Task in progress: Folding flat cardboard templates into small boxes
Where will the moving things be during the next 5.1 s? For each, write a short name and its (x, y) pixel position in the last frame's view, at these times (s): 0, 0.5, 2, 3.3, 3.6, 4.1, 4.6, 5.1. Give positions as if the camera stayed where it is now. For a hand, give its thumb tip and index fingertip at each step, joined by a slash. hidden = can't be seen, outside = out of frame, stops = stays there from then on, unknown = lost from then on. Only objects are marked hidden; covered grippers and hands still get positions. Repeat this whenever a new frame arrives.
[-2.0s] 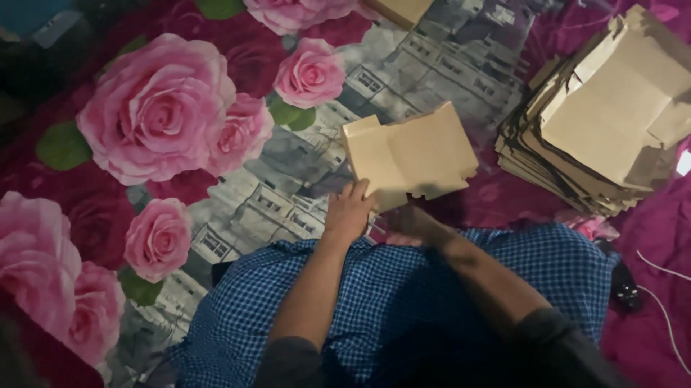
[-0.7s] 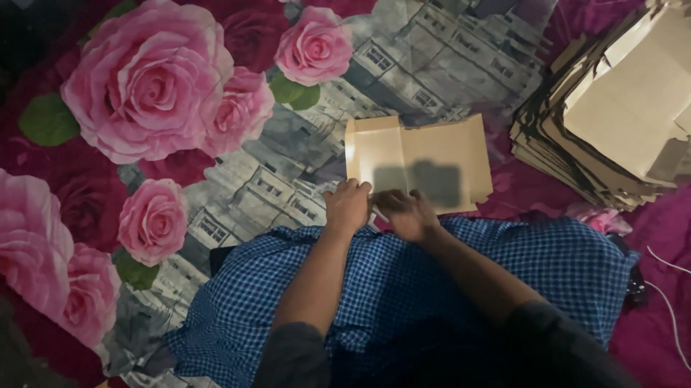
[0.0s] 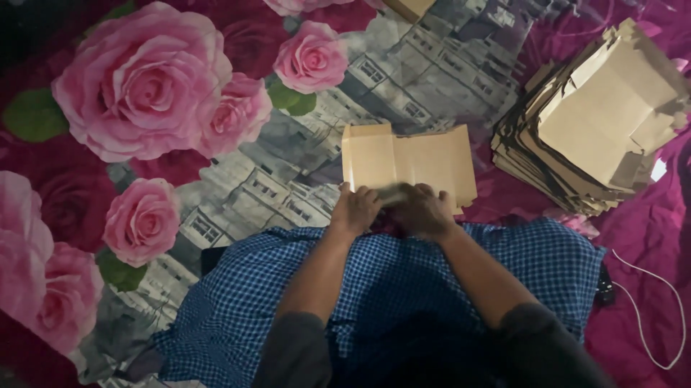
brown cardboard box template: (408, 167) (384, 172) (384, 172) (357, 162) (356, 161) (347, 166) (342, 176) (342, 176)
left hand: (371, 204)/(372, 205) (349, 194)/(349, 200) (369, 204)/(372, 205) (368, 196)/(370, 193) (368, 198)/(370, 196) (378, 206)/(377, 211) (377, 205)/(381, 199) (371, 205)/(375, 191)
right hand: (391, 219)/(392, 204) (413, 203)/(412, 200) (424, 194)/(421, 184) (389, 225)/(390, 212) (399, 220)/(404, 210) (395, 207)/(400, 207) (396, 204)/(405, 195) (404, 205)/(414, 184)

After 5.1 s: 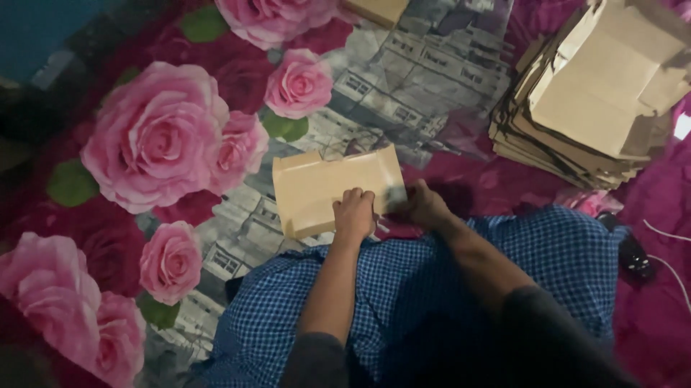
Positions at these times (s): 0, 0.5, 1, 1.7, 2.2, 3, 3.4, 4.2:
brown cardboard box template: (338, 191) (340, 184) (393, 215) (414, 295) (415, 270) (410, 253) (418, 269) (422, 271)
left hand: (369, 214)/(372, 200) (377, 198)/(378, 196) (389, 232)/(388, 224) (405, 276)/(401, 253) (434, 276)/(427, 265) (426, 277)/(422, 268) (421, 275)/(418, 268) (420, 278)/(412, 266)
right hand: (404, 208)/(410, 187) (405, 194)/(404, 188) (435, 213)/(422, 189) (440, 296)/(424, 285) (449, 285)/(466, 256) (438, 277)/(453, 238) (441, 271)/(456, 244) (447, 281)/(457, 258)

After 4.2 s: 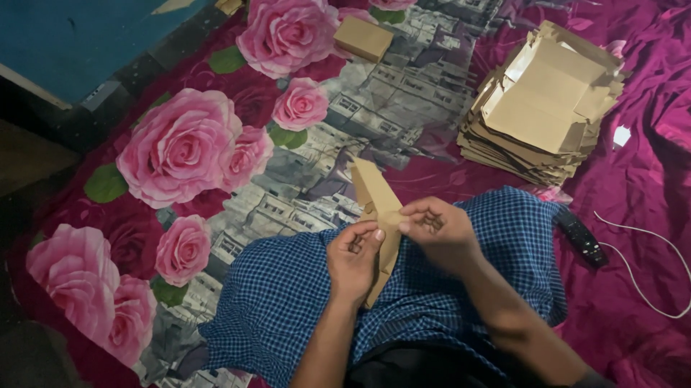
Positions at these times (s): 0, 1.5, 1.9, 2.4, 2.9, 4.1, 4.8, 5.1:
brown cardboard box template: (382, 224) (374, 220) (368, 220) (385, 217) (379, 202) (390, 205) (383, 233) (377, 236)
left hand: (382, 232)/(376, 224) (356, 219)/(353, 198) (316, 222)/(321, 198) (337, 245)/(330, 220) (320, 215)/(310, 189) (359, 230)/(353, 223) (359, 230)/(358, 220) (368, 235)/(361, 210)
right hand: (399, 228)/(407, 212) (394, 242)/(410, 184) (421, 221)/(422, 179) (417, 223)/(421, 198) (390, 227)/(394, 205) (376, 228)/(374, 226) (387, 236)/(386, 233) (386, 239)/(378, 232)

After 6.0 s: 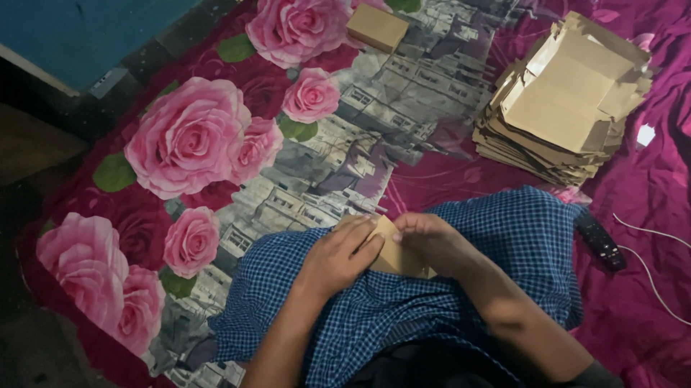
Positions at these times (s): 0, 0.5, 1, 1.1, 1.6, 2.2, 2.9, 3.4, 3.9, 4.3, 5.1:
brown cardboard box template: (392, 248) (390, 248) (391, 247) (391, 248) (391, 248) (389, 243) (394, 177) (389, 191) (361, 213) (365, 222) (368, 228)
left hand: (375, 239)/(386, 236) (377, 239)/(387, 235) (364, 236)/(385, 234) (364, 236)/(385, 234) (364, 234)/(384, 233) (379, 245)/(382, 232) (355, 227)/(352, 227) (353, 236)/(348, 240) (375, 245)/(372, 247) (374, 236)/(374, 232) (369, 224)/(369, 226)
right hand: (399, 233)/(394, 234) (394, 235)/(393, 238) (392, 240)/(391, 239) (390, 240)/(393, 241) (391, 238)/(391, 236) (395, 236)/(396, 230) (443, 198)/(444, 189) (400, 216)/(394, 207) (381, 227)/(388, 220) (383, 228)/(388, 224) (383, 233)/(376, 223)

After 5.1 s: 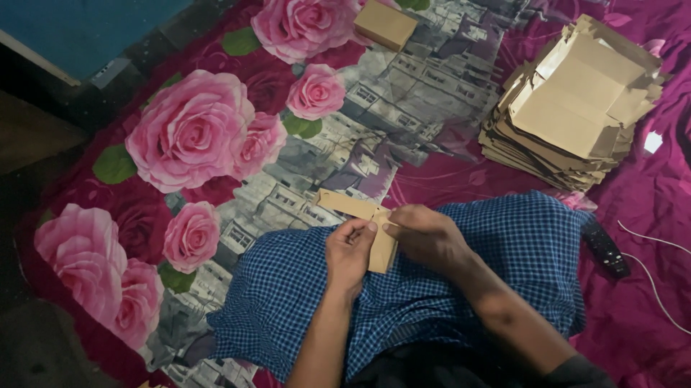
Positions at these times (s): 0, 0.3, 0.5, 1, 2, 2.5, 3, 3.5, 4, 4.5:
brown cardboard box template: (373, 226) (373, 227) (370, 219) (349, 192) (366, 228) (365, 228) (367, 232) (358, 201) (413, 223) (394, 219)
left hand: (373, 222)/(373, 224) (374, 225)/(369, 224) (380, 231)/(372, 230) (378, 231)/(374, 237) (366, 231)/(366, 234) (365, 229)/(365, 228) (367, 226)/(365, 222) (379, 239)/(378, 222) (379, 243)/(380, 242) (350, 223)/(353, 220)
right hand: (388, 231)/(382, 221) (384, 243)/(377, 231) (397, 234)/(394, 223) (400, 224)/(398, 212) (392, 233)/(390, 227) (384, 235)/(380, 230) (382, 236)/(370, 229) (424, 203)/(396, 201) (452, 209)/(405, 182) (432, 211)/(427, 168)

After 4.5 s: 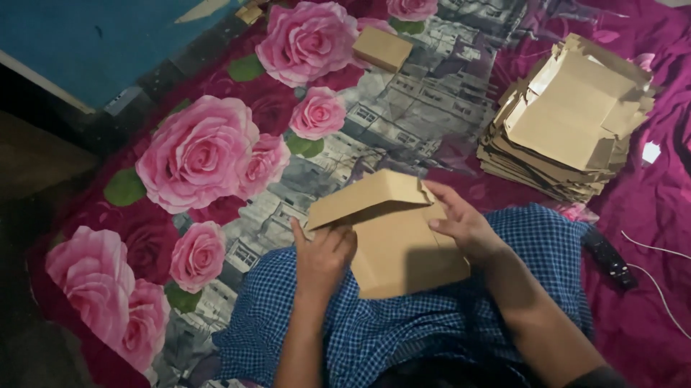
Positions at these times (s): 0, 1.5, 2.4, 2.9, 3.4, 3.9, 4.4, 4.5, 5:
brown cardboard box template: (394, 232) (366, 224) (369, 219) (360, 221) (378, 205) (395, 188) (361, 177) (359, 185) (379, 226)
left hand: (351, 237)/(354, 233) (374, 220)/(371, 225) (378, 225)/(376, 229) (386, 220)/(387, 224) (374, 210)/(375, 192) (345, 213)/(328, 204) (340, 204)/(343, 192) (349, 204)/(354, 195) (364, 209)/(372, 207)
right hand: (431, 223)/(425, 182) (386, 246)/(387, 230) (387, 227)/(404, 229) (392, 236)/(406, 215) (419, 187)/(419, 179) (433, 187)/(437, 178) (402, 200)/(410, 174) (382, 208)/(388, 180) (392, 209)/(389, 199)

